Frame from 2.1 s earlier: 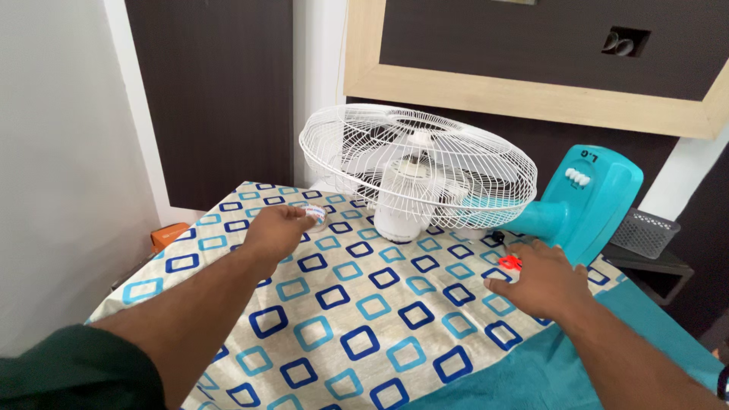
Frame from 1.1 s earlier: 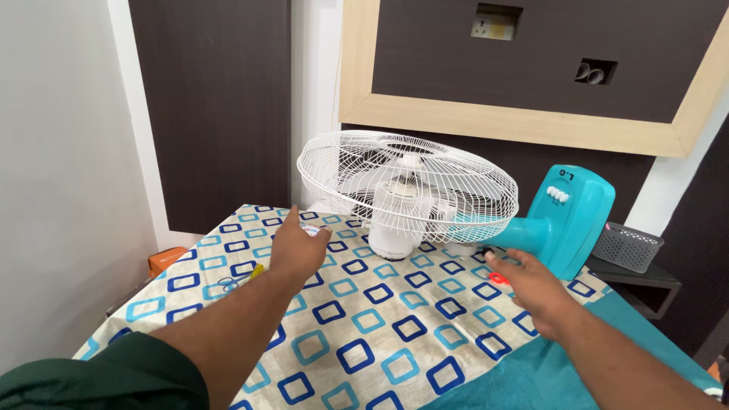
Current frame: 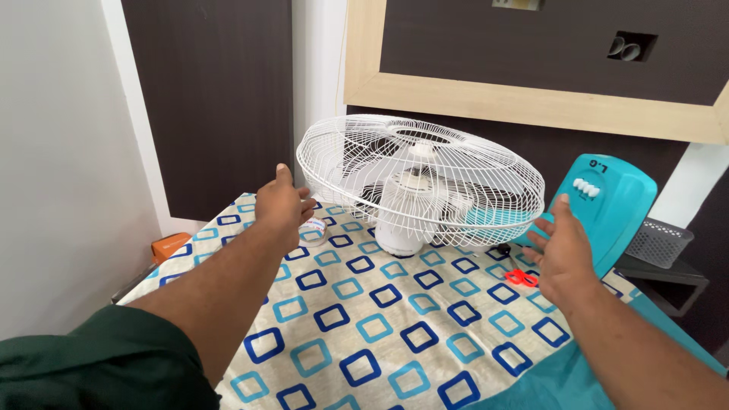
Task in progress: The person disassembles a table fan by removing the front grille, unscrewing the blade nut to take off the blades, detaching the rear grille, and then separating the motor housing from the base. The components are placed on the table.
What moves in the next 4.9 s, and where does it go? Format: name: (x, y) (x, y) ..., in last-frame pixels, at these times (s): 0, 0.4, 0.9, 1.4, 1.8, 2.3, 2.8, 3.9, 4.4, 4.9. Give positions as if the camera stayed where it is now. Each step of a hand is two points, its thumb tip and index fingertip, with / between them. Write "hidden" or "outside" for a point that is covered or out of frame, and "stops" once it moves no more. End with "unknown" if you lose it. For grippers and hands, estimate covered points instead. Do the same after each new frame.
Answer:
yellow-handled screwdriver: (253, 274) (253, 274) (262, 277) (388, 289) (465, 267) (511, 224) (488, 222) (505, 226) (503, 203) (498, 211)
left hand: (280, 169)/(293, 180) (278, 165)/(279, 177) (274, 295)/(260, 284) (389, 299)/(389, 285) (412, 281)/(409, 277) (394, 225)/(377, 179) (408, 215)/(391, 178) (408, 201)/(389, 180) (412, 198)/(388, 180) (410, 191)/(389, 170)
right hand: (563, 200)/(551, 208) (577, 213)/(553, 222) (413, 279)/(411, 279) (404, 293)/(399, 292) (497, 255)/(484, 266) (547, 225)/(539, 211) (507, 233)/(506, 210) (529, 234)/(531, 220) (545, 192)/(524, 203) (530, 221)/(500, 217)

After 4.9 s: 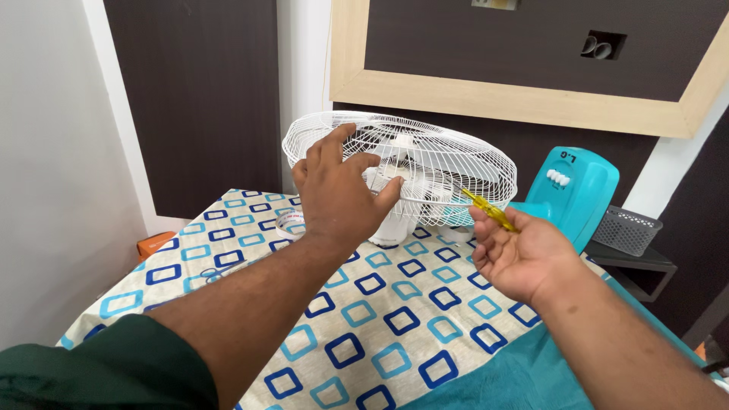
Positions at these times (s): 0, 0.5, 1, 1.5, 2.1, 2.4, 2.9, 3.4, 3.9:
yellow-handled screwdriver: (481, 204) (491, 213) (551, 229) (555, 211) (521, 219) (527, 209) (508, 161) (373, 123) (265, 238)
white front fan grille: (401, 154) (401, 154) (401, 154) (401, 154) (404, 156) (407, 150) (369, 106) (187, 132) (62, 280)
left hand: (395, 185)/(374, 165) (399, 189)/(378, 170) (375, 164)/(338, 139) (267, 125)/(266, 148) (306, 124)/(291, 139) (306, 119)/(290, 137) (245, 94)/(250, 104) (46, 169)/(71, 169) outside
right hand: (513, 214)/(484, 210) (524, 221)/(496, 221) (590, 225)/(581, 229) (547, 184)/(548, 186) (525, 169)/(511, 169) (540, 163)/(530, 156) (517, 102)/(510, 94) (348, 108)/(360, 90) (228, 226)/(234, 202)

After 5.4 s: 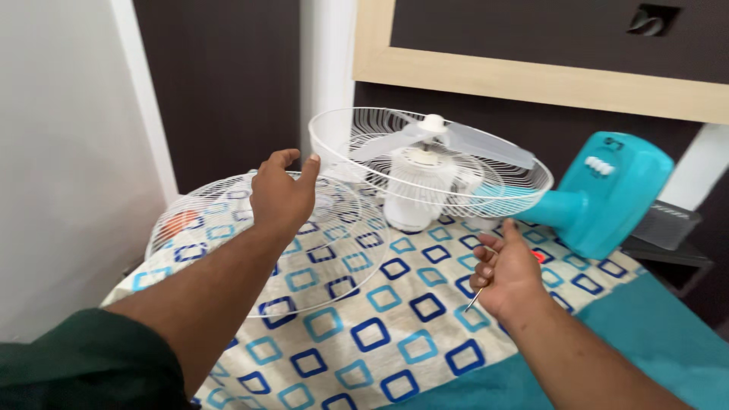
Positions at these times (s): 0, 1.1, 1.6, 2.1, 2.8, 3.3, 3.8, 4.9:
yellow-handled screwdriver: (484, 285) (544, 288) (569, 284) (523, 264) (399, 154) (422, 149) (423, 147) (414, 154)
teal table fan body with rear grille: (465, 192) (478, 211) (478, 211) (481, 217) stops
white round blade nut: (433, 123) (433, 123) (433, 123) (433, 123) (433, 123) (455, 184) stops
translucent three-blade fan propeller: (431, 137) (431, 137) (431, 137) (431, 137) (431, 137) (450, 194) stops
left hand: (314, 158)/(296, 157) (359, 259)/(317, 214) (358, 258)/(316, 212) (386, 238)/(358, 192) (413, 165)/(397, 181) (446, 159)/(432, 188) (447, 160)/(435, 189) (441, 163)/(431, 191)
right hand: (510, 220)/(483, 238) (516, 292)/(521, 291) (542, 278)/(551, 286) (514, 238)/(504, 242) (478, 184)/(497, 179) (456, 166)/(482, 201) (453, 176)/(481, 183) (453, 191)/(453, 173)

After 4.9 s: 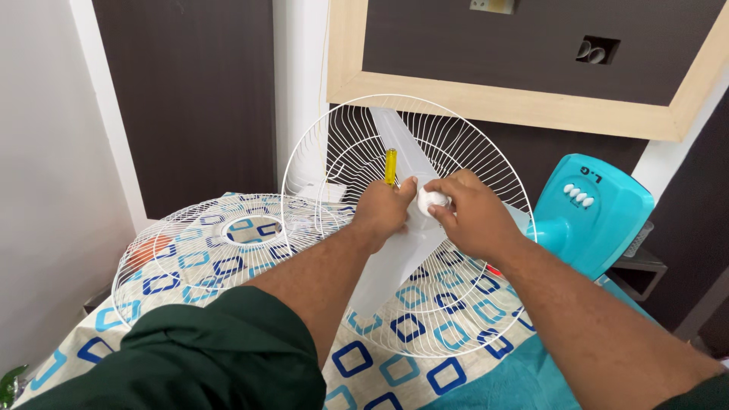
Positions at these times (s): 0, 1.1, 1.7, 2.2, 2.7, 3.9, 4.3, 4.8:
white round blade nut: (432, 200) (434, 201) (434, 201) (436, 203) (435, 201) (435, 202) (442, 189) (577, 274)
right hand: (429, 208)/(428, 191) (431, 211)/(439, 178) (436, 218)/(452, 202) (436, 216)/(461, 208) (434, 215)/(458, 205) (436, 216)/(460, 211) (438, 200)/(452, 184) (568, 279)/(599, 269)

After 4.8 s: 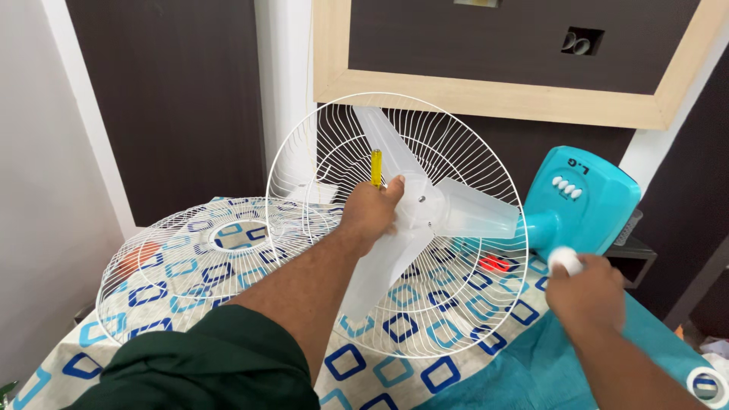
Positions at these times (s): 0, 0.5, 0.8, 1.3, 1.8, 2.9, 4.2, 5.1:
yellow-handled screwdriver: (376, 172) (375, 174) (378, 174) (377, 172) (353, 109) (131, 203) (88, 327) (43, 279)
white front fan grille: (222, 260) (222, 260) (222, 260) (222, 260) (222, 260) (222, 260) (222, 253) (220, 233)
white round blade nut: (564, 262) (573, 319) stops
translucent three-blade fan propeller: (418, 204) (418, 205) (423, 204) (421, 201) (425, 130) (224, 171) (276, 162) (340, 169)
left hand: (401, 180)/(393, 208) (401, 181)/(393, 209) (426, 197)/(393, 204) (427, 193)/(403, 202) (415, 122)/(400, 142) (188, 174)/(202, 192) (112, 270)/(153, 270) (88, 263)/(116, 237)
right hand: (555, 267)/(585, 256) (486, 268)/(510, 244) (401, 338)/(403, 275) (398, 341)/(401, 269) (401, 337)/(401, 273) (345, 263)/(339, 258) (315, 265)/(309, 241) (353, 265)/(350, 245)

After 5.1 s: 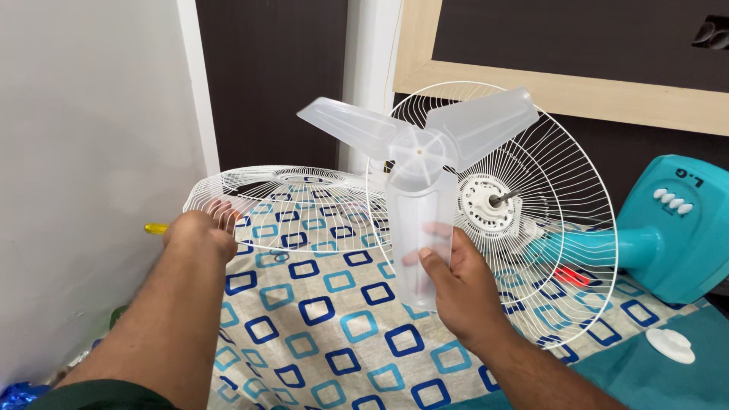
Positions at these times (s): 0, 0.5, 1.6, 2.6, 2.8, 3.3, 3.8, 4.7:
yellow-handled screwdriver: (160, 229) (98, 184) (263, 267) (297, 276) (235, 222) (247, 176) (255, 214) (520, 256)
white front fan grille: (296, 207) (235, 161) (207, 224) (272, 224) stops
translucent three-blade fan propeller: (420, 154) (424, 155) (426, 154) (385, 151) (365, 153) (283, 138) (278, 215) (287, 223)
left hand: (191, 220)/(214, 201) (120, 172)/(145, 163) (247, 261)/(262, 245) (289, 274)/(304, 264) (256, 226)/(267, 241) (273, 186)/(280, 210) (262, 229)/(253, 243) (479, 276)/(478, 228)
right hand: (424, 250)/(421, 230) (427, 253)/(425, 233) (429, 249)/(425, 229) (411, 242)/(401, 228) (397, 242)/(385, 224) (391, 257)/(377, 235) (458, 288)/(450, 275) (567, 265)/(550, 258)

